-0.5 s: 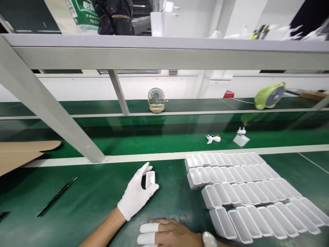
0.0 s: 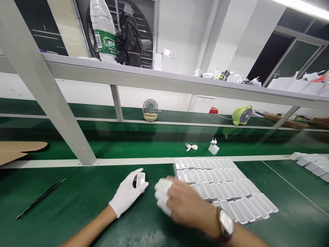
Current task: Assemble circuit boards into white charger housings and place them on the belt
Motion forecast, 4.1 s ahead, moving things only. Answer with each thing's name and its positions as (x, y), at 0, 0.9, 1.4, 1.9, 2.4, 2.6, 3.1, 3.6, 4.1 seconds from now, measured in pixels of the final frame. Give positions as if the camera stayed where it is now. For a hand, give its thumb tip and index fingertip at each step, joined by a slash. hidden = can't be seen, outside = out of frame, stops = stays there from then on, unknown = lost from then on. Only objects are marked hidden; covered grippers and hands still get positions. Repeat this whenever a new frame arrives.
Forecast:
white charger housing: (140, 180) (138, 184) (137, 187) (138, 189) (137, 193) (136, 198) (133, 196) (136, 198) (138, 206)
circuit board with wired white plug cap: (192, 147) (171, 148) (136, 244) (149, 233) (141, 226) (139, 209) (150, 198) (149, 200) (142, 203)
left hand: (144, 182)/(142, 170) (144, 188)/(142, 173) (145, 190)/(141, 174) (146, 202)/(142, 173) (143, 203)/(144, 183) (138, 210)/(145, 183) (132, 212)/(134, 172) (141, 213)/(141, 180) (136, 217)/(146, 187)
right hand: (168, 193)/(167, 192) (176, 149)/(174, 144) (164, 221)/(154, 223) (159, 231)/(157, 213) (158, 221)/(148, 200) (155, 211)/(150, 190) (160, 209)/(159, 188) (159, 213)/(157, 191) (156, 218)/(151, 199)

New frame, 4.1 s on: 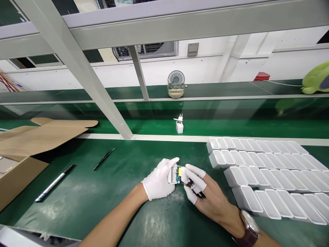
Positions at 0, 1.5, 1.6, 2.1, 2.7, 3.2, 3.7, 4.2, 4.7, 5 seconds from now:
circuit board with wired white plug cap: (185, 178) (184, 181) (184, 180) (184, 180) (184, 181) (184, 181) (184, 182) (185, 183) (174, 180) (168, 169)
left hand: (170, 181)/(178, 159) (171, 183)/(179, 166) (172, 183)/(179, 166) (174, 184)/(180, 167) (174, 184)/(180, 167) (174, 184)/(180, 168) (175, 183)/(180, 168) (176, 186)/(183, 167) (180, 184)/(183, 176) (175, 177)/(176, 169)
right hand: (191, 187)/(187, 172) (189, 188)/(185, 169) (188, 188)/(185, 170) (189, 188)/(185, 169) (189, 188)/(185, 169) (189, 189)/(185, 170) (188, 190)/(185, 171) (185, 190)/(183, 171) (190, 184)/(184, 172) (189, 186)/(180, 176)

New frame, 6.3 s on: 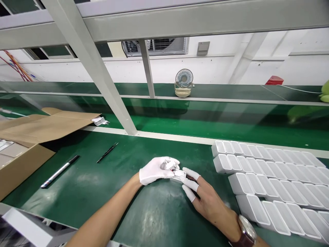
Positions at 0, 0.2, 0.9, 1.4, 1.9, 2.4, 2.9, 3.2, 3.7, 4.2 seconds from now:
white charger housing: (178, 176) (175, 177) (169, 181) (173, 180) (177, 179) stops
circuit board with wired white plug cap: (170, 165) (168, 166) (167, 175) (173, 183) (176, 183) (174, 181) (174, 180) (174, 180) (173, 180) (172, 182)
left hand: (176, 175)/(178, 164) (176, 177)/(179, 166) (150, 149)/(163, 146) (171, 174)/(177, 162) (174, 198)/(183, 166) (174, 187)/(184, 166) (174, 184)/(181, 169) (174, 184)/(181, 170) stops
right hand: (188, 188)/(180, 177) (187, 188)/(180, 176) (179, 187)/(171, 177) (180, 186)/(175, 174) (186, 185)/(183, 172) (184, 186)/(182, 176) (183, 185)/(182, 178) (183, 186)/(181, 176) stops

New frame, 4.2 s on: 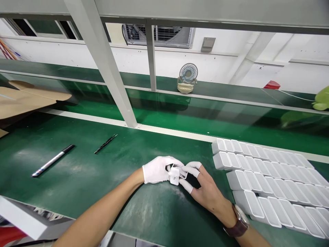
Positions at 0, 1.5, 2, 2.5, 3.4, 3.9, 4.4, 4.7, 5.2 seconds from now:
circuit board with wired white plug cap: (174, 176) (175, 176) (175, 175) (175, 175) (175, 176) (175, 175) (173, 164) (172, 164) (174, 172)
left hand: (176, 178)/(183, 167) (177, 179)/(184, 168) (176, 179)/(183, 167) (174, 177)/(183, 167) (176, 179)/(183, 167) (178, 181)/(183, 167) (179, 179)/(184, 161) (177, 182)/(182, 163) (173, 188)/(181, 149)
right hand: (184, 180)/(183, 169) (186, 180)/(184, 171) (185, 180)/(184, 173) (190, 181)/(183, 176) (187, 181)/(185, 175) (186, 180)/(183, 170) (185, 180)/(181, 171) (183, 181)/(177, 171) (183, 178)/(177, 171)

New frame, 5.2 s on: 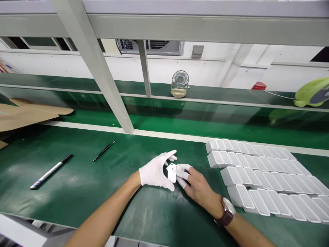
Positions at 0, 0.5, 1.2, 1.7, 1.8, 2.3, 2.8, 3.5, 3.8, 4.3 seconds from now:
white charger housing: (176, 171) (177, 169) (181, 168) (179, 169) (179, 169) stops
circuit board with wired white plug cap: (172, 172) (173, 171) (180, 159) (176, 160) (176, 160) (177, 159) (179, 156) (177, 159) (173, 163) hidden
left hand: (172, 187)/(177, 150) (173, 189)/(179, 158) (184, 184)/(182, 154) (183, 182)/(179, 157) (183, 181)/(178, 156) (179, 171)/(176, 163) (175, 177)/(173, 146) (182, 180)/(177, 152) (182, 179)/(178, 157) (183, 181)/(178, 157)
right hand: (180, 178)/(174, 171) (183, 178)/(181, 170) (188, 164)/(183, 165) (185, 166)/(180, 167) (186, 166)/(181, 166) (184, 174)/(179, 165) (183, 172)/(178, 161) (185, 162)/(179, 160) (185, 163)/(177, 162) (183, 166)/(177, 164)

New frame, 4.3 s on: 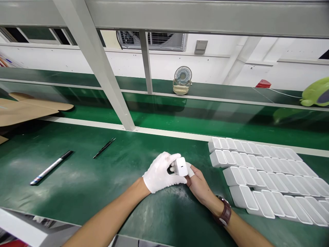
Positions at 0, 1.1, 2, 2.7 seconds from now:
white charger housing: (180, 167) (181, 161) hidden (158, 112)
circuit board with wired white plug cap: hidden (191, 151) hidden (154, 107)
left hand: (184, 181)/(179, 157) (178, 173)/(178, 153) unknown
right hand: (184, 165)/(178, 164) (187, 165)/(186, 156) (160, 204)/(166, 203) (167, 209)/(167, 201)

